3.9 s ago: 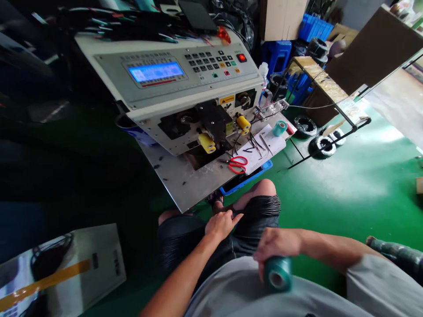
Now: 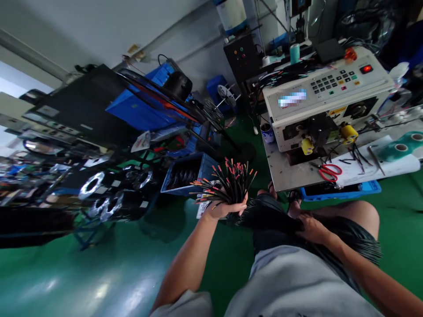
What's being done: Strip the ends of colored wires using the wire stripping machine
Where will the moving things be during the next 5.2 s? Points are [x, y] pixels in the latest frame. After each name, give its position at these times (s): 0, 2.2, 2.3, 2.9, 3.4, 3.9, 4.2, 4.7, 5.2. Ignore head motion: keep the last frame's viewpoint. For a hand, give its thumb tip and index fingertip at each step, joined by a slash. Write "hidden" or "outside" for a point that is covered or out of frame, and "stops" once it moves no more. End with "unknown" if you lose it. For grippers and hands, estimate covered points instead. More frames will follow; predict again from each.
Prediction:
bundle of black cables: [241, 203] [265, 207] [263, 207] [254, 204] [252, 203] [254, 204] [255, 204] stops
right hand: [298, 231]/[296, 219] [283, 202]/[280, 197] [282, 202]/[279, 202] [277, 202]/[277, 205] [276, 201]/[276, 204] [279, 197]/[279, 200] [281, 196]/[282, 200] [287, 193]/[279, 196] [285, 202]/[279, 193]

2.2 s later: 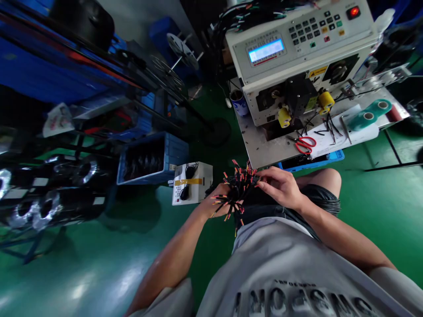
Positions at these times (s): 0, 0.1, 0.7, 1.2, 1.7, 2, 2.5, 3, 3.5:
bundle of black cables: [239, 192] [237, 192] [227, 189] [224, 189] [226, 189] [229, 189] [230, 188] [230, 186] [233, 187]
right hand: [258, 185]/[255, 179] [257, 184]/[255, 184] [253, 184]/[253, 186] [251, 183]/[252, 185] [254, 179]/[255, 182] [256, 177]/[258, 181] [262, 174]/[255, 177] [261, 184]/[255, 174] [254, 180]/[248, 177]

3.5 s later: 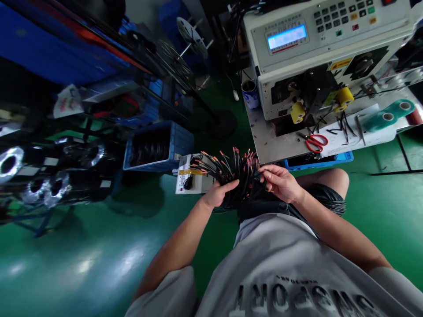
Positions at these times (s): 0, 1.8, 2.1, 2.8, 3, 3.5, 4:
bundle of black cables: [242, 180] [213, 176] [231, 176] [257, 172] [255, 174] [256, 175] [264, 174]
red-handled scissors: [314, 142] [314, 142] [314, 142] [314, 142] [314, 142] [306, 144] [290, 174]
left hand: [239, 181]/[244, 175] [196, 154]/[195, 155] [150, 159]/[141, 159] [269, 181]/[264, 187] [264, 173]/[263, 184] [265, 174]/[262, 179] [268, 174]/[265, 180]
right hand: [265, 175]/[258, 171] [220, 204]/[217, 200] [194, 211]/[194, 208] [261, 166]/[262, 173] [296, 149]/[294, 151] [309, 147]/[312, 145] [283, 172]/[279, 171]

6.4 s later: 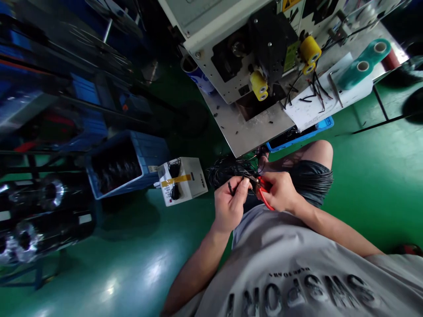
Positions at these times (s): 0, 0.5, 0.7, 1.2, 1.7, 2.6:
red-handled scissors: [262, 191] [328, 148] [280, 167] [264, 175] [265, 168] [255, 164]
left hand: [249, 181]/[250, 189] [233, 175]/[238, 184] [236, 177]/[242, 184] [243, 181]/[243, 180] [242, 173]/[241, 181] [241, 168]/[238, 179]
right hand: [255, 190]/[266, 193] [311, 134]/[308, 156] [265, 164]/[270, 170] [246, 172]/[251, 175] [248, 166]/[254, 170] [241, 165]/[246, 170]

